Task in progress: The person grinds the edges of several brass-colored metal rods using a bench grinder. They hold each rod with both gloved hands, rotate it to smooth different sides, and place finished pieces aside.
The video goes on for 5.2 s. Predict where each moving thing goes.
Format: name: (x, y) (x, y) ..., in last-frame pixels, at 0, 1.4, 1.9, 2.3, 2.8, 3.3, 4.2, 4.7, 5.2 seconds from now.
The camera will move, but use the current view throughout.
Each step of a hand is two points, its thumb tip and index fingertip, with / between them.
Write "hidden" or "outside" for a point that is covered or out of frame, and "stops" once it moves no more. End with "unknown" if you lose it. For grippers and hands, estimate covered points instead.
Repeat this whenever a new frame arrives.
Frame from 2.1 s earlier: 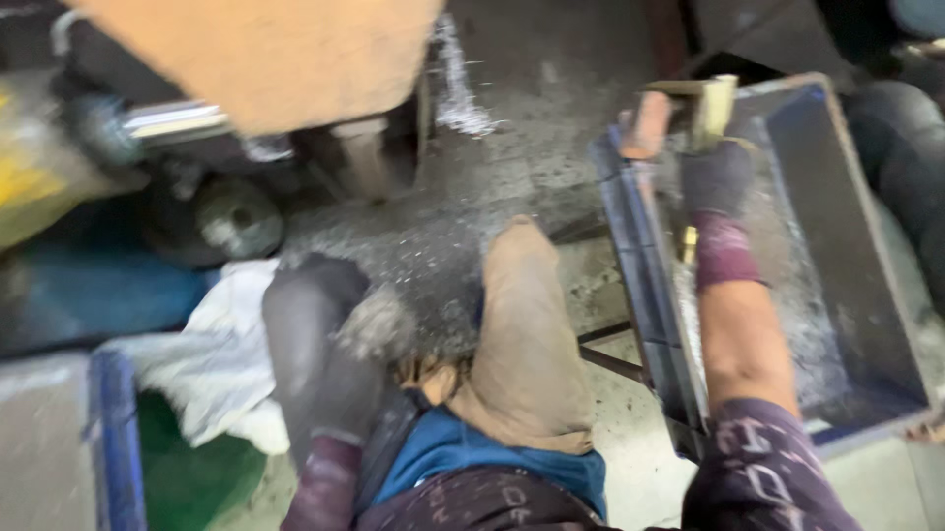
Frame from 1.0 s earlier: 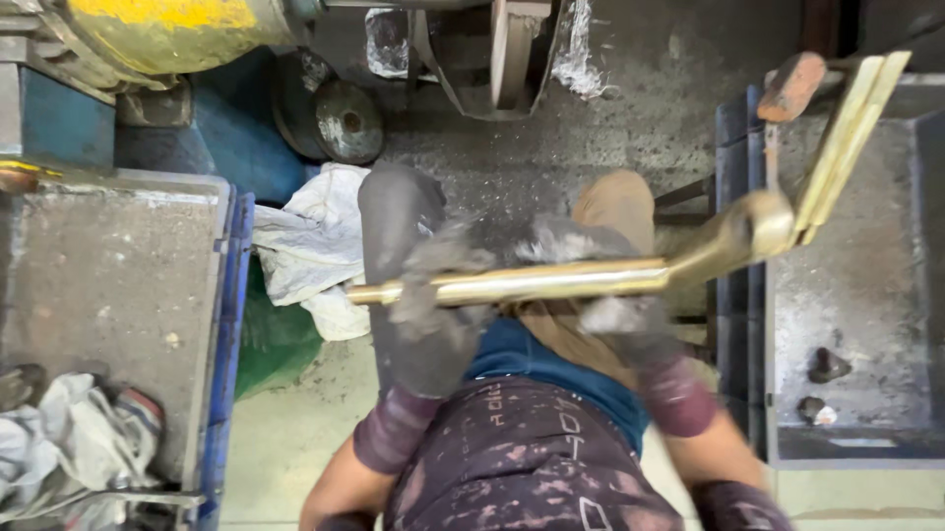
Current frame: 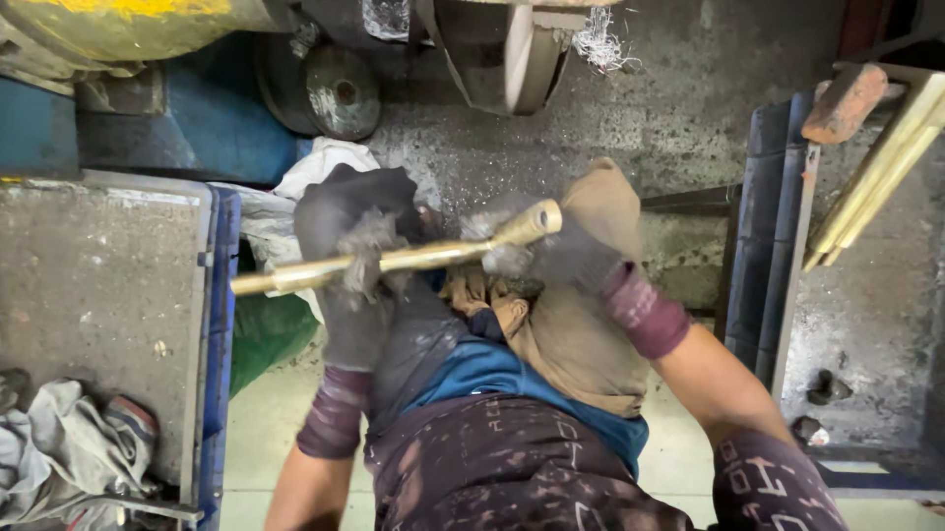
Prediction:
L-shaped brass rod with threaded end: (416, 258) (406, 178) (403, 184) (397, 155) (389, 146) (381, 140) (383, 308) (424, 449) (409, 367)
left hand: (385, 273)/(378, 247) (379, 152)/(390, 148) (376, 168)/(388, 152) (379, 136)/(388, 126) (366, 136)/(374, 116) (369, 111)/(374, 89) (418, 307)/(419, 282) (431, 329)/(428, 304) (429, 282)/(418, 256)
right hand: (501, 263)/(497, 249) (473, 167)/(479, 164) (468, 172)/(463, 175) (465, 160)/(461, 161) (457, 156)/(467, 150) (451, 156)/(443, 161) (557, 249)/(513, 229) (581, 287)/(529, 247) (528, 211)/(496, 192)

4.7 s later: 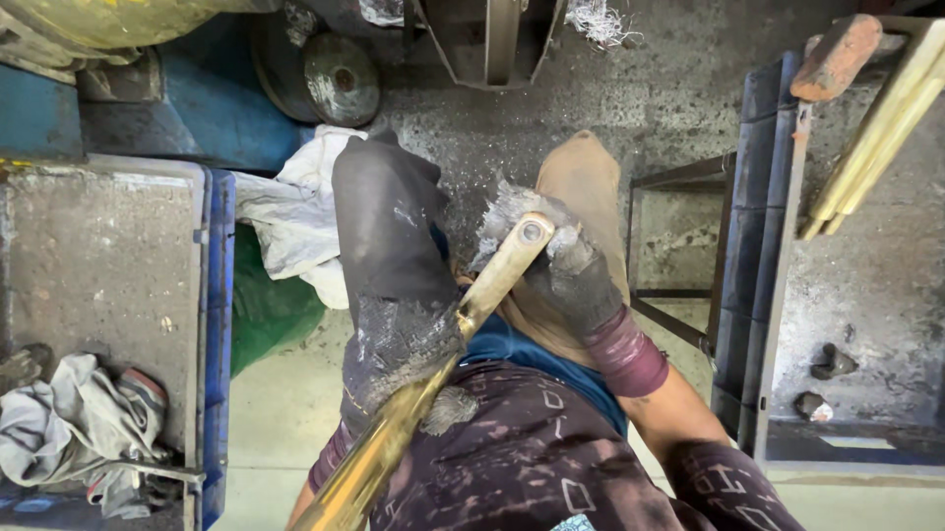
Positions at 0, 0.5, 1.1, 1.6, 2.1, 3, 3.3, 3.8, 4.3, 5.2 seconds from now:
L-shaped brass rod with threaded end: (413, 401) (399, 324) (375, 108) (413, 75) (428, 65) (471, 121) (468, 118) (445, 90) (358, 325) (728, 226)
left hand: (425, 291)/(420, 265) (421, 244)/(410, 219) (420, 142)/(413, 104) (442, 96)/(444, 60) (437, 50)/(439, 54) (441, 58)/(435, 67) (439, 56)/(436, 67) (432, 60)/(435, 54) (389, 319)/(367, 282) (691, 264)/(734, 183)
right hand: (563, 239)/(515, 203) (514, 166)/(483, 148) (503, 110)/(493, 99) (516, 107)/(486, 101) (523, 119)/(489, 115) (484, 164)/(502, 149) (485, 161)/(494, 152) (482, 139)/(479, 124) (566, 239)/(551, 218) (646, 372)/(665, 329)

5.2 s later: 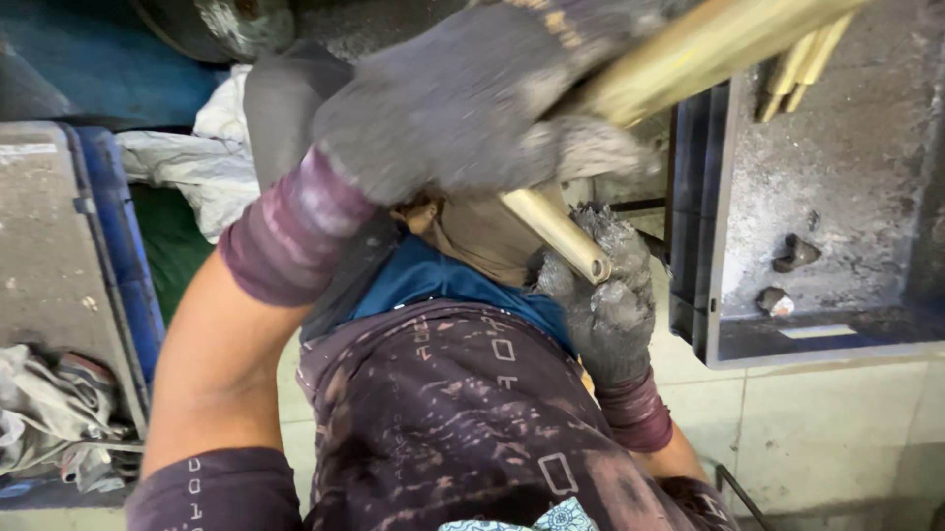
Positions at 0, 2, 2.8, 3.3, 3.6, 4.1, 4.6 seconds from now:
L-shaped brass rod with threaded end: (650, 81) (319, 23) outside outside outside (277, 10) (282, 11)
reddish-brown polishing compound bar: hidden hidden (377, 21) (422, 7) outside outside outside
left hand: (592, 137)/(637, 9) (351, 45)/(357, 22) outside outside (336, 27)/(338, 26) (298, 69)/(292, 68) (289, 66)/(281, 57)

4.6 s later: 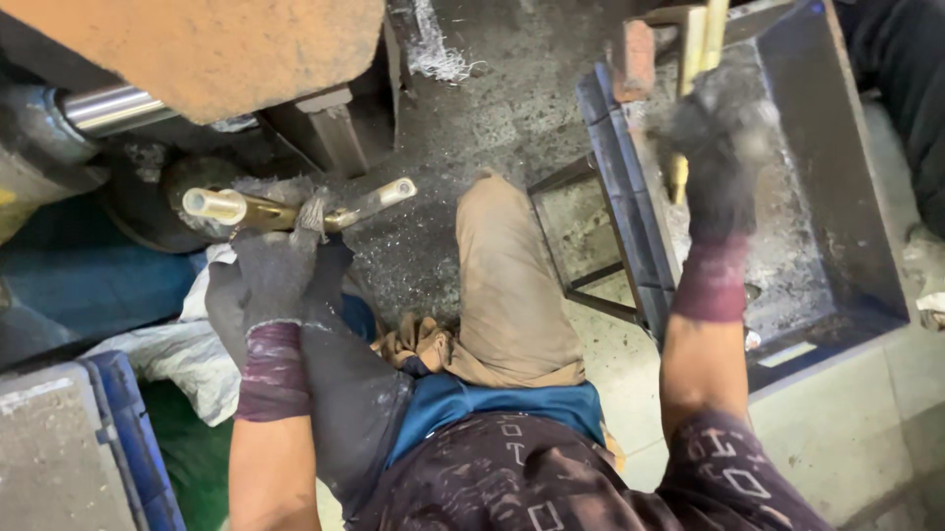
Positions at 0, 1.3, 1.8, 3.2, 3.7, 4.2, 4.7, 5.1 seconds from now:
L-shaped brass rod with threaded end: (276, 215) (397, 448) (331, 470) (282, 184) (287, 163) (259, 168) (296, 163) (314, 162)
left hand: (287, 256)/(279, 249) (371, 403)/(351, 390) (316, 354)/(303, 344) (328, 211)/(314, 183) (339, 198)/(331, 183) (318, 226)/(295, 202) (312, 170)/(304, 179) (321, 161)/(320, 162)
right hand: (697, 123)/(691, 100) (524, 348)/(502, 341) (448, 292)/(422, 298) (417, 180)/(419, 179) (425, 191)/(430, 180) (408, 183)/(402, 188) (425, 165)/(409, 175) (435, 158)/(414, 170)

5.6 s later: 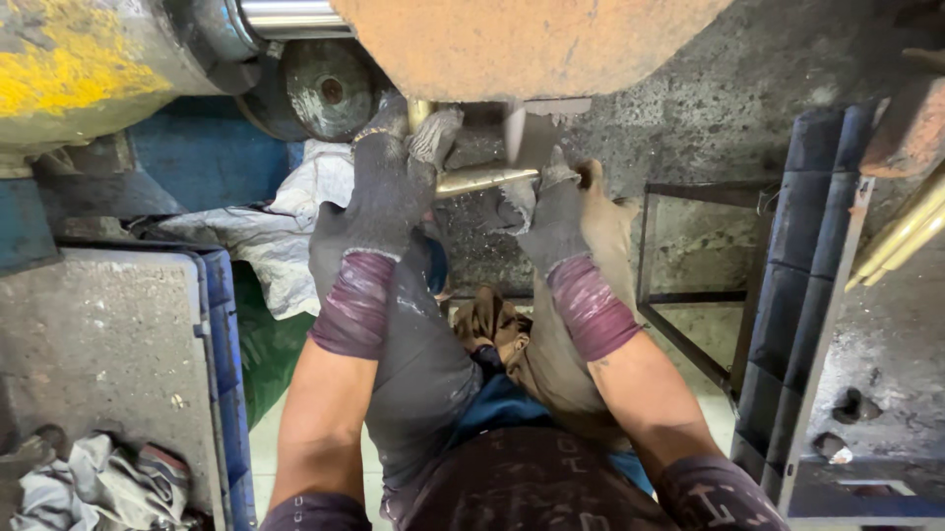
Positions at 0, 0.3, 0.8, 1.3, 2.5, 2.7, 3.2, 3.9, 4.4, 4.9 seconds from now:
L-shaped brass rod with threaded end: (421, 118) (460, 188) (485, 180) (433, 184) (443, 191) (450, 196) (460, 196) (397, 292) (439, 336) (424, 232)
left hand: (435, 133)/(419, 115) (435, 150)/(417, 130) (457, 145)/(449, 151) (416, 154)/(416, 126) (358, 194)/(398, 135) (426, 187)/(411, 145) (401, 197)/(410, 161) (459, 346)/(471, 315) (466, 344)/(459, 310) (458, 253)/(448, 214)
right hand: (554, 152)/(524, 158) (558, 147)/(523, 151) (573, 146)/(540, 152) (539, 144)/(518, 164) (533, 147)/(511, 159) (528, 161)/(506, 159) (524, 161)/(495, 155) (612, 322)/(569, 329) (630, 371)/(616, 338) (572, 299)/(578, 272)

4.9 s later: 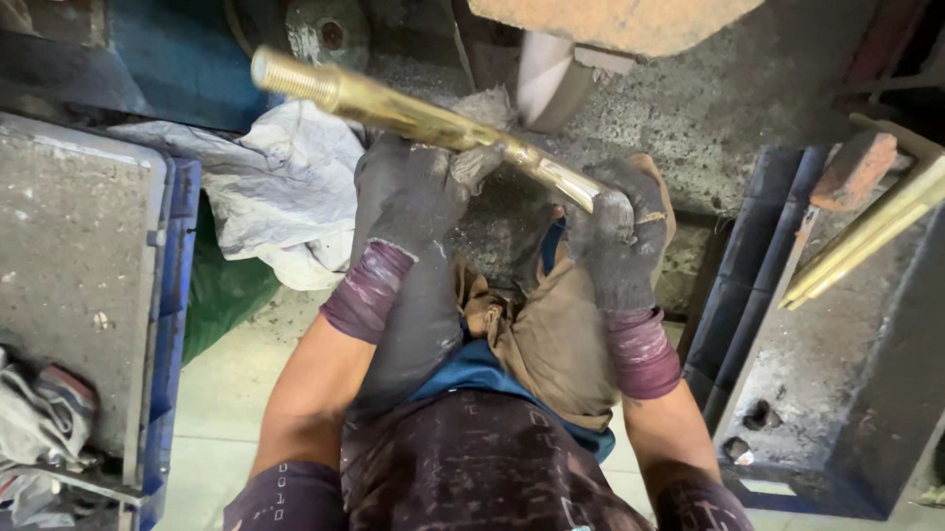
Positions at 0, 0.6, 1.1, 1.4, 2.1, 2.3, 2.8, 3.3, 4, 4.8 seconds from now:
L-shaped brass rod with threaded end: (443, 128) (442, 55) (449, 45) (494, 53) (521, 129) (516, 147) (497, 128) (429, 172) (630, 497) (714, 459)
left hand: (459, 174)/(454, 135) (454, 109)/(471, 82) (462, 91)/(473, 74) (484, 71)/(499, 60) (496, 101)/(497, 79) (487, 97)/(492, 79) (476, 82)/(468, 82) (438, 252)/(461, 230) outside/(651, 496) (599, 326)/(642, 301)
right hand: (595, 193)/(602, 173) (577, 151)/(580, 137) (584, 145)/(591, 131) (633, 180)/(625, 157) (634, 173)/(626, 155) (630, 198)/(638, 163) (603, 154)/(593, 138) (612, 256)/(581, 248) (599, 410)/(591, 365) (639, 322)/(604, 324)

